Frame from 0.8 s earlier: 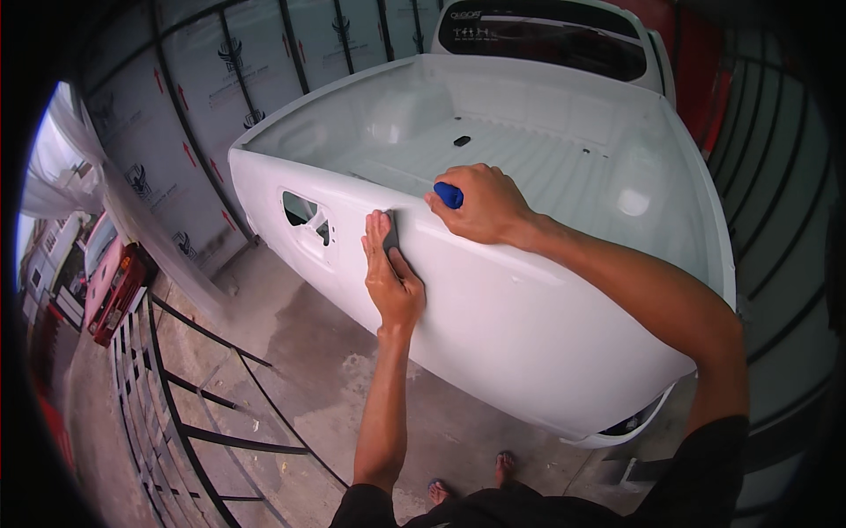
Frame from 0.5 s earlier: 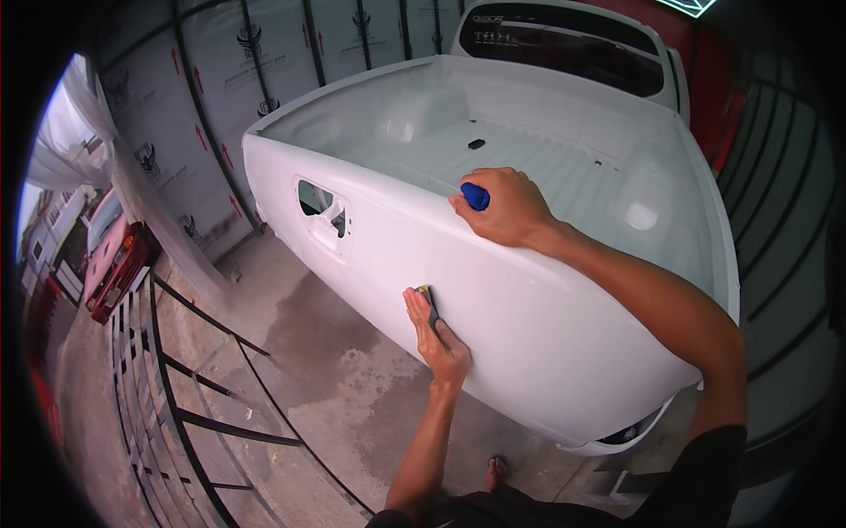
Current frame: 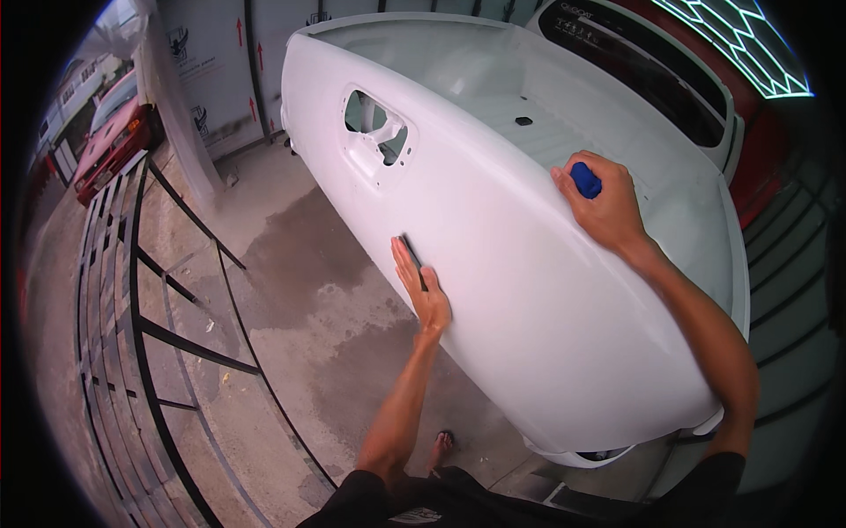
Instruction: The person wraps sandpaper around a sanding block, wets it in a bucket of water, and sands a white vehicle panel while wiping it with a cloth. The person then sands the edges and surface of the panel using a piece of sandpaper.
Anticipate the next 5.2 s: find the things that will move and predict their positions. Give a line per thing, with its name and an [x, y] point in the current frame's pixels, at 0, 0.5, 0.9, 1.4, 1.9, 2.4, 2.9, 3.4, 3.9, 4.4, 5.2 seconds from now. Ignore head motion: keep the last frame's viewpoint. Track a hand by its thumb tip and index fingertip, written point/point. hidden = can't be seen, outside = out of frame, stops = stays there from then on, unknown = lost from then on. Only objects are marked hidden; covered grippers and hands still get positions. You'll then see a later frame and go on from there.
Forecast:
sandpaper-wrapped yellow sanding block: [412, 260] [384, 260] [384, 274] [416, 323] [445, 346] [399, 299] [387, 290] [422, 332] [468, 362] [482, 367] [488, 357]
blue cloth: [586, 181] [611, 177] [618, 177] [626, 184] [633, 183] [626, 177] [624, 170] [622, 161] [617, 148] [615, 153] [611, 167]
left hand: [434, 272]/[404, 246] [429, 300]/[395, 283] [403, 288]/[388, 275] [419, 318]/[428, 317] [418, 315]/[431, 324] [405, 295]/[412, 300] [395, 299]/[410, 314] [426, 336]/[434, 333] [462, 367]/[452, 349] [475, 372]/[464, 351] [469, 358]/[464, 335]
right hand: [555, 172]/[573, 187] [570, 174]/[591, 192] [579, 170]/[600, 194] [592, 171]/[612, 195] [597, 174]/[618, 196] [593, 171]/[611, 190] [588, 168]/[602, 184] [586, 161]/[597, 171] [582, 154]/[588, 162] [582, 157]/[587, 161] [572, 165]/[590, 184]

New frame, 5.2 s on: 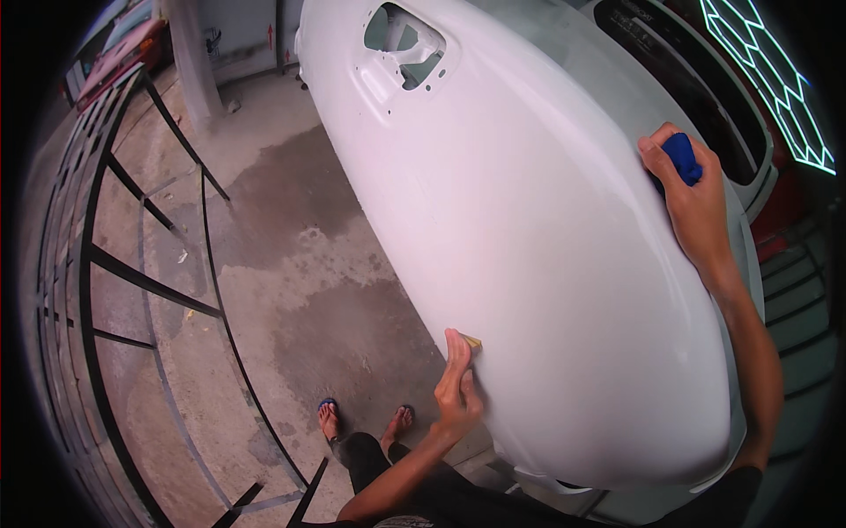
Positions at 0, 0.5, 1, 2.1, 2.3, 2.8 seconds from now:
sandpaper-wrapped yellow sanding block: [472, 347] [443, 289] [397, 228] [471, 308] [378, 188] [384, 201]
blue cloth: [682, 158] [681, 165] [665, 162] [673, 168] [665, 160] [653, 164]
left hand: [449, 344]/[448, 316] [436, 306]/[427, 276] [406, 251]/[396, 224] [483, 321]/[450, 272] [402, 213]/[375, 182] [412, 231]/[382, 200]
right hand: [639, 141]/[650, 170] [642, 149]/[648, 164] [633, 144]/[642, 163] [642, 148]/[653, 176] [628, 145]/[642, 173] [616, 150]/[632, 173]

